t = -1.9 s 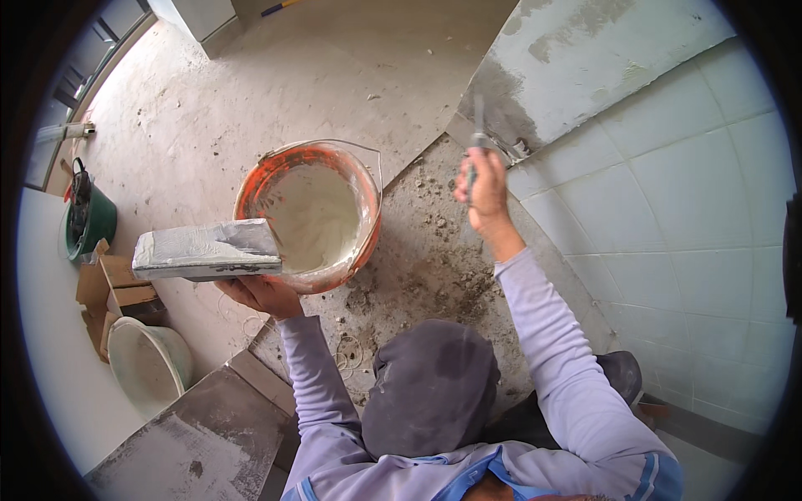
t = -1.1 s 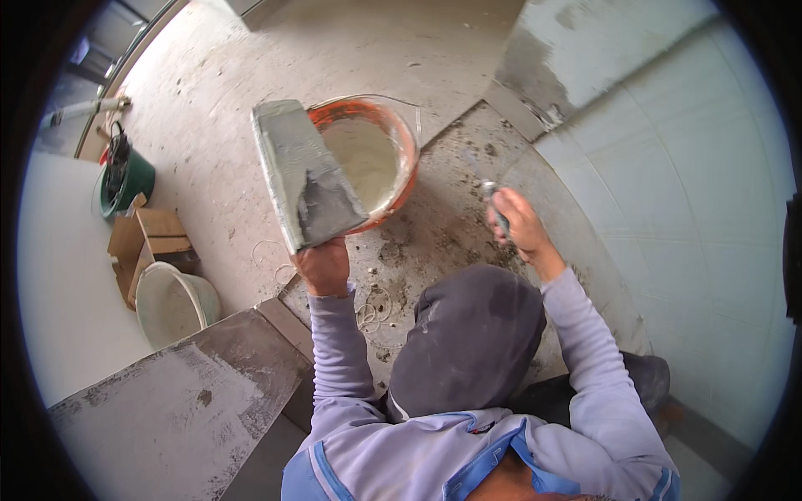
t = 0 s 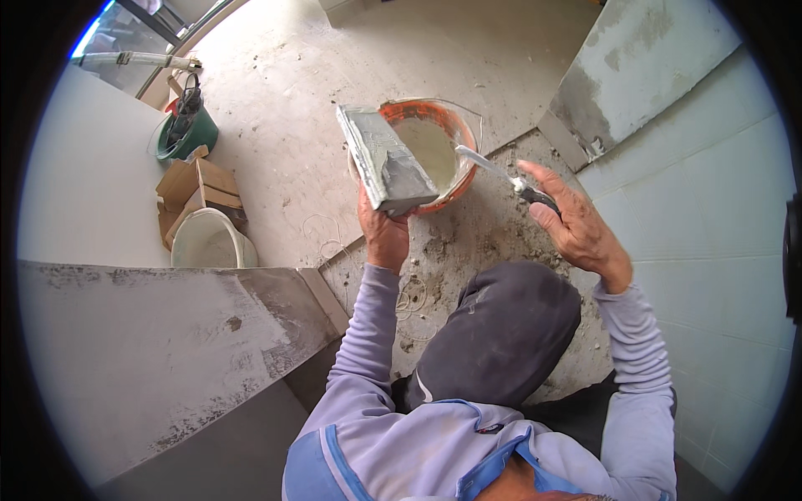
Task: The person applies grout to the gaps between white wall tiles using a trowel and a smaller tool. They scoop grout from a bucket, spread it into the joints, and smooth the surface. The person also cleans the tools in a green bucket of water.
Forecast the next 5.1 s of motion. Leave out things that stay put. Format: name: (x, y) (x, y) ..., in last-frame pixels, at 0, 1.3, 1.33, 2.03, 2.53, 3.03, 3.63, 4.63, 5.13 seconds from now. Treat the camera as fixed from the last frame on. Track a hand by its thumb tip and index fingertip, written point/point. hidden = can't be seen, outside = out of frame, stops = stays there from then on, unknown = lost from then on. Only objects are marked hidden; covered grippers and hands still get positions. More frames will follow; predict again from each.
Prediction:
dark rectangular grout float: (385, 160) (377, 146) (380, 146) (390, 168) (396, 186) (425, 207) (384, 172) (376, 185) (386, 182)
metal putty knife with dark handle: (515, 184) (465, 221) (465, 222) (446, 212) (423, 188) (426, 137) (428, 190) (446, 166) (431, 176)
left hand: (371, 184)/(379, 168) (389, 180)/(372, 158) (393, 181)/(374, 160) (400, 197)/(394, 174) (408, 208)/(405, 186) (423, 231)/(419, 210) (389, 194)/(393, 180) (378, 212)/(382, 197) (389, 219)/(395, 202)
right hand: (533, 203)/(524, 173) (503, 262)/(475, 216) (503, 262)/(475, 216) (484, 245)/(455, 208) (454, 209)/(438, 185) (443, 145)/(432, 139) (457, 211)/(437, 184) (469, 175)/(453, 161) (457, 193)/(442, 176)

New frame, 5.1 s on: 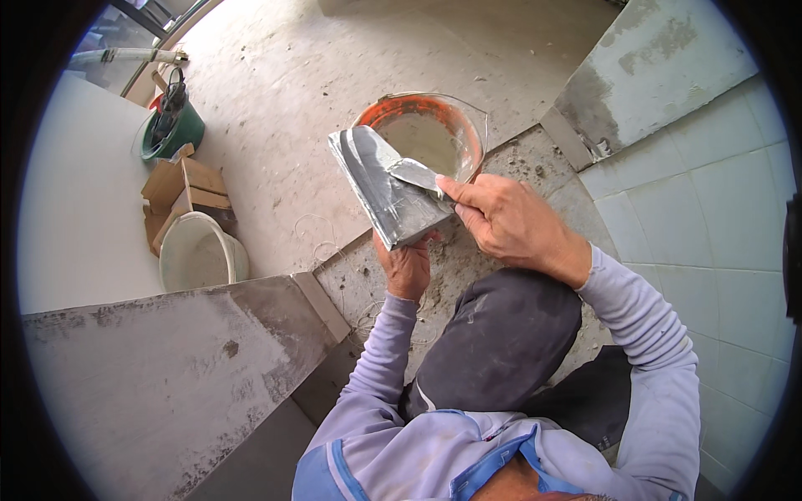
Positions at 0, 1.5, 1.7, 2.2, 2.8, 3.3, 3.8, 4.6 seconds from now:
dark rectangular grout float: (386, 185) (384, 153) (391, 149) (415, 178) (397, 195) (397, 193) (395, 205) (427, 222)
metal putty knife with dark handle: (439, 184) (481, 204) (482, 199) (451, 165) (479, 126) (494, 155) (456, 139) (474, 130)
left hand: (390, 226)/(394, 205) (391, 173)/(356, 160) (397, 169)/(362, 156) (418, 204)/(380, 181) (392, 232)/(363, 210) (382, 229)/(361, 209) (386, 244)/(370, 221) (398, 253)/(386, 229)
right hand: (467, 204)/(450, 183) (513, 231)/(490, 201) (512, 232)/(491, 199) (480, 185)/(460, 159) (508, 140)/(486, 118) (527, 171)/(501, 149) (480, 146)/(464, 138) (498, 144)/(484, 133)

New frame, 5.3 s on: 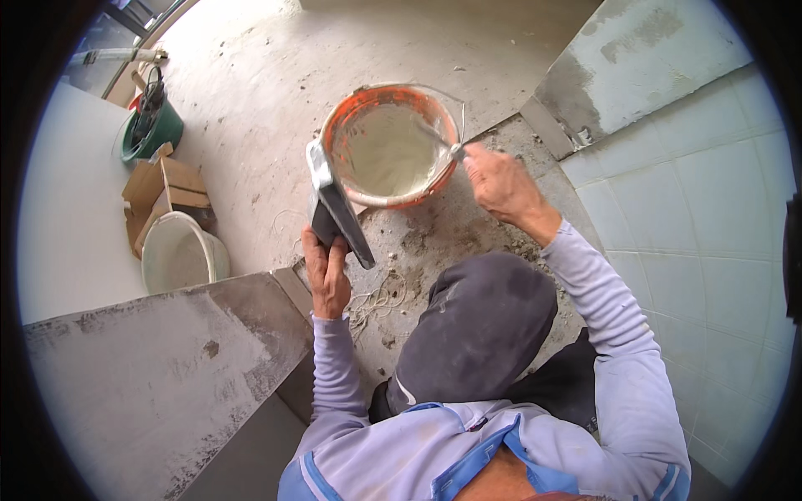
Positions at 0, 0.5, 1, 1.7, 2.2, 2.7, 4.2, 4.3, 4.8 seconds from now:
dark rectangular grout float: (336, 207) (365, 207) (383, 217) (428, 186) (456, 160) (344, 178) (436, 187) (437, 189) (440, 196)
metal putty knife with dark handle: (455, 150) (471, 167) (473, 176) (601, 209) (622, 218) (486, 211) (550, 204) (549, 204) (542, 190)
left hand: (336, 237)/(331, 221) (351, 232)/(340, 212) (379, 247)/(351, 226) (411, 215)/(379, 193) (430, 189)/(401, 161) (321, 186)/(338, 172) (423, 216)/(403, 190) (425, 221)/(406, 194) (429, 233)/(420, 205)
right hand: (468, 165)/(471, 165) (508, 185)/(484, 152) (515, 189)/(488, 163) (621, 255)/(616, 209) (637, 250)/(630, 211) (494, 223)/(495, 206) (561, 241)/(558, 203) (563, 238)/(559, 201) (557, 219)/(551, 185)

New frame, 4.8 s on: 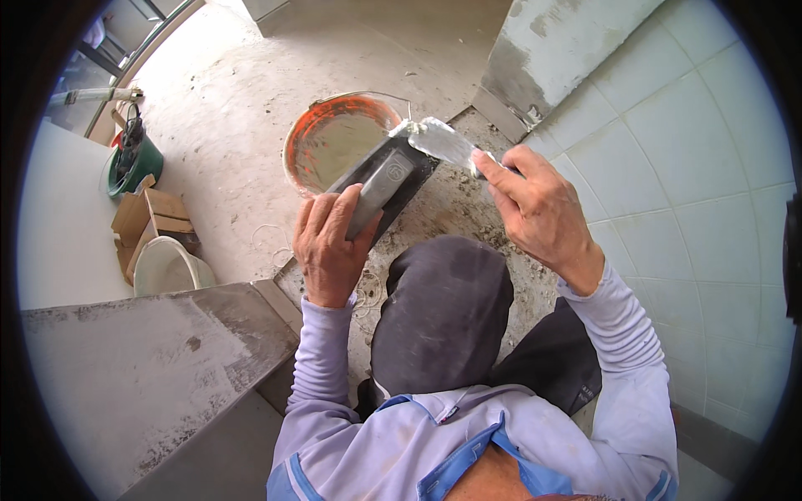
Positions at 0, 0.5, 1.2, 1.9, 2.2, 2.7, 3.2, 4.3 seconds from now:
dark rectangular grout float: (382, 184) (375, 161) (317, 163) (296, 180) (301, 164) (334, 167) (349, 162) (265, 186)
metal putty knife with dark handle: (474, 160) (543, 147) (515, 174) (382, 162) (406, 181) (391, 120) (392, 107) (387, 156)
left hand: (379, 221)/(364, 194) (368, 196)/(374, 178) (314, 187)/(305, 170) (291, 196)/(305, 175) (310, 185)/(311, 171) (331, 199)/(342, 178) (335, 194)/(355, 167) (266, 215)/(289, 175)
right hand: (496, 186)/(481, 154) (555, 179)/(549, 138) (516, 202)/(511, 185) (419, 175)/(397, 151) (442, 201)/(417, 176) (419, 142)/(403, 120) (427, 141)/(407, 112) (398, 151)/(403, 142)

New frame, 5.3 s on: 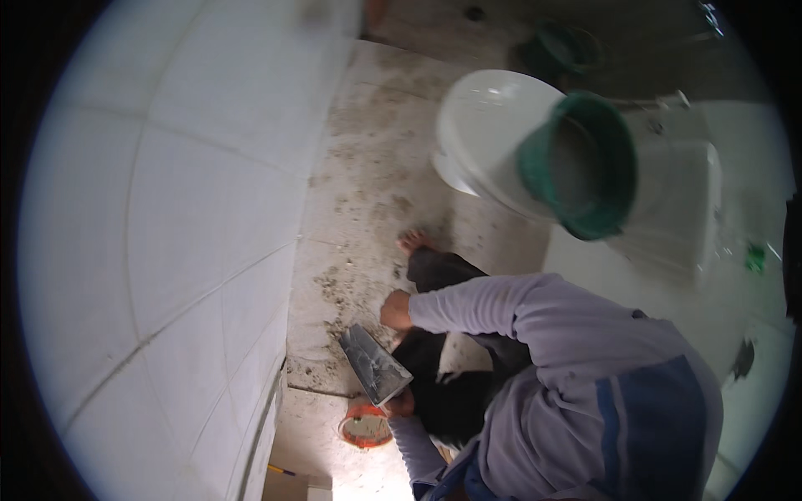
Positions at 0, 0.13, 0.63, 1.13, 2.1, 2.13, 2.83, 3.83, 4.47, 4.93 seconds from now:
dark rectangular grout float: (375, 363) (397, 364) (578, 185) (541, 173) (550, 194) (549, 193) (525, 184) (568, 199) (561, 204) (553, 197)
left hand: (379, 381)/(377, 365) (402, 386)/(392, 367) (579, 186)/(559, 145) (553, 193)/(538, 165) (553, 175)/(554, 184) (551, 175)/(551, 184) (524, 165)/(527, 173) (570, 187)/(562, 164) (585, 192)/(598, 178) (575, 187)/(581, 169)
right hand: (401, 334)/(397, 321) (422, 319)/(420, 315) (609, 275)/(604, 265) (557, 200)/(550, 196) (570, 170)/(549, 162) (573, 169)/(551, 161) (558, 177)/(540, 175) (566, 182)/(553, 180) (554, 193)/(547, 199) (549, 192)/(544, 191)

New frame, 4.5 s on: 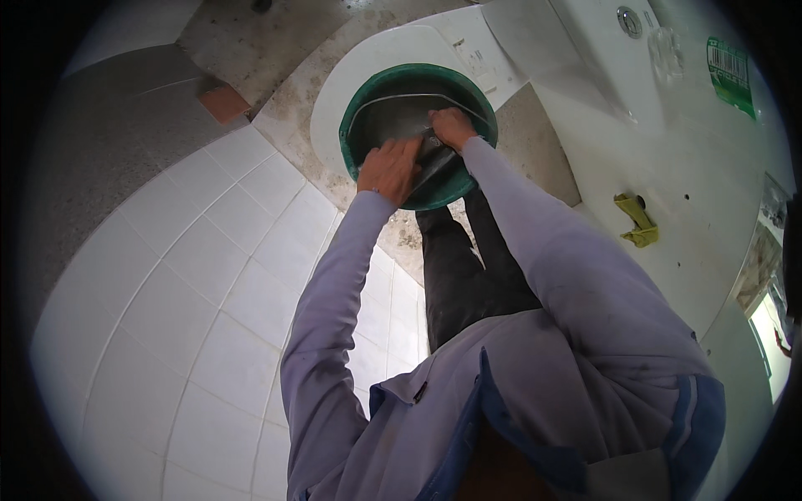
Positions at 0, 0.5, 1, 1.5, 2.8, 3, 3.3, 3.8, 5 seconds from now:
dark rectangular grout float: (427, 157) (421, 152) (407, 157) (408, 147) (416, 169) (420, 167) (420, 170) (422, 169) (421, 179)
left hand: (414, 169)/(414, 140) (413, 156)/(405, 134) (395, 182)/(375, 155) (377, 151)/(403, 144) (419, 196)/(413, 170) (421, 195)/(416, 169) (423, 196)/(416, 170) (424, 193)/(418, 170) (428, 191)/(419, 171)
right hand: (430, 124)/(435, 123) (427, 123)/(426, 120) (413, 130)/(413, 115) (416, 198)/(395, 170) (395, 128)/(398, 116) (395, 121)/(405, 113) (399, 119)/(403, 118) (408, 118)/(415, 115) (403, 161)/(396, 136)

